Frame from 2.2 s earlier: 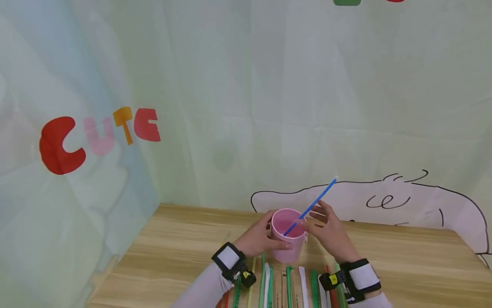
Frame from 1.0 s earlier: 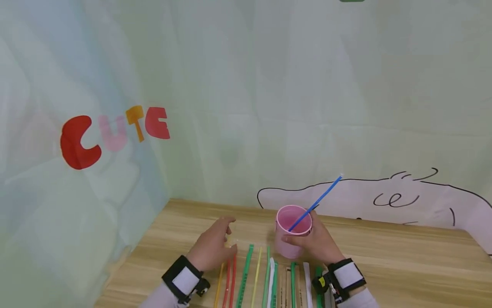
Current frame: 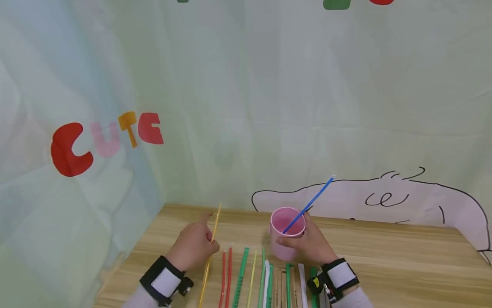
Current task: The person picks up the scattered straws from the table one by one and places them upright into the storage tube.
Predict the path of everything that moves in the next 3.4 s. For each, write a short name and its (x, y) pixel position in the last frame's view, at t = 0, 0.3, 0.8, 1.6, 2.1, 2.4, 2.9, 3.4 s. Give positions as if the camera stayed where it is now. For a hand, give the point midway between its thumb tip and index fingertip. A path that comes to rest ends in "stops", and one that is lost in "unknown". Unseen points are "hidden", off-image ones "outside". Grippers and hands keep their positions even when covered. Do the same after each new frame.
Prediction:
orange straw: (210, 255) (225, 226) (258, 190) (272, 215) stops
left hand: (205, 226) (215, 200) (246, 182) (259, 202) (267, 214) (274, 217) (282, 222) (281, 223)

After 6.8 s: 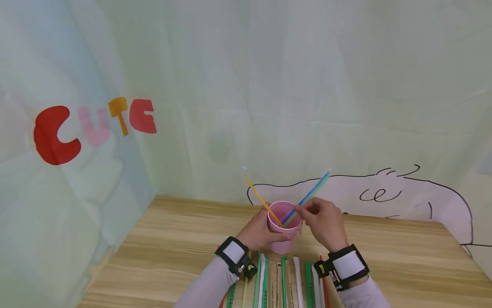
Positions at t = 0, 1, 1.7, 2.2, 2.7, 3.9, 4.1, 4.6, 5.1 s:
red straw: hidden hidden hidden (223, 289) (223, 289) (223, 276) (224, 269) (242, 207) (259, 196)
left hand: (278, 220) (277, 219) (275, 221) (261, 219) (217, 244) (216, 260) (216, 249) (220, 189) (240, 186)
right hand: (289, 208) (278, 217) (271, 217) stops

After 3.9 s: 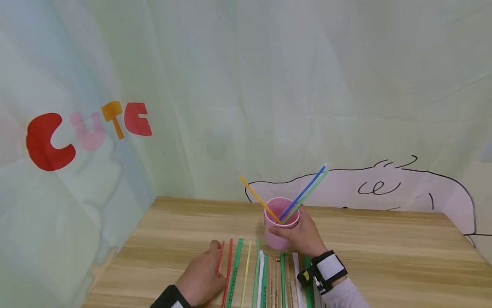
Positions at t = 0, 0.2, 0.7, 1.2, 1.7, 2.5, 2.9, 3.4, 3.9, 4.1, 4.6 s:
red straw: (218, 274) (218, 267) (230, 205) (251, 193) (259, 202) stops
left hand: (213, 258) (213, 248) (212, 188) (234, 184) (250, 205) (279, 214) stops
right hand: (267, 215) (268, 215) (267, 215) (267, 215) (268, 214) (271, 216) (270, 217) (288, 219) (315, 255) (318, 272) (316, 294)

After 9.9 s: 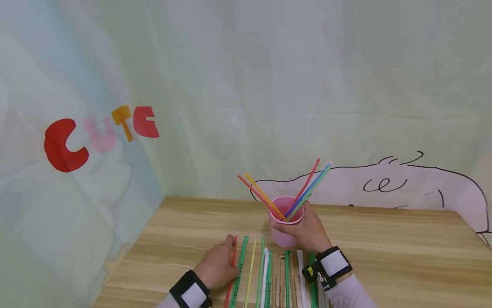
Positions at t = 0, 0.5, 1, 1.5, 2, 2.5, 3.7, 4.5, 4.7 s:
red straw: (231, 274) (221, 257) (222, 188) (267, 192) (263, 211) stops
left hand: (227, 255) (218, 233) (209, 180) (254, 188) (257, 221) (270, 211) (281, 212) stops
right hand: (272, 212) (273, 212) (272, 212) (272, 211) (272, 212) (276, 213) (275, 216) (316, 284) (316, 293)

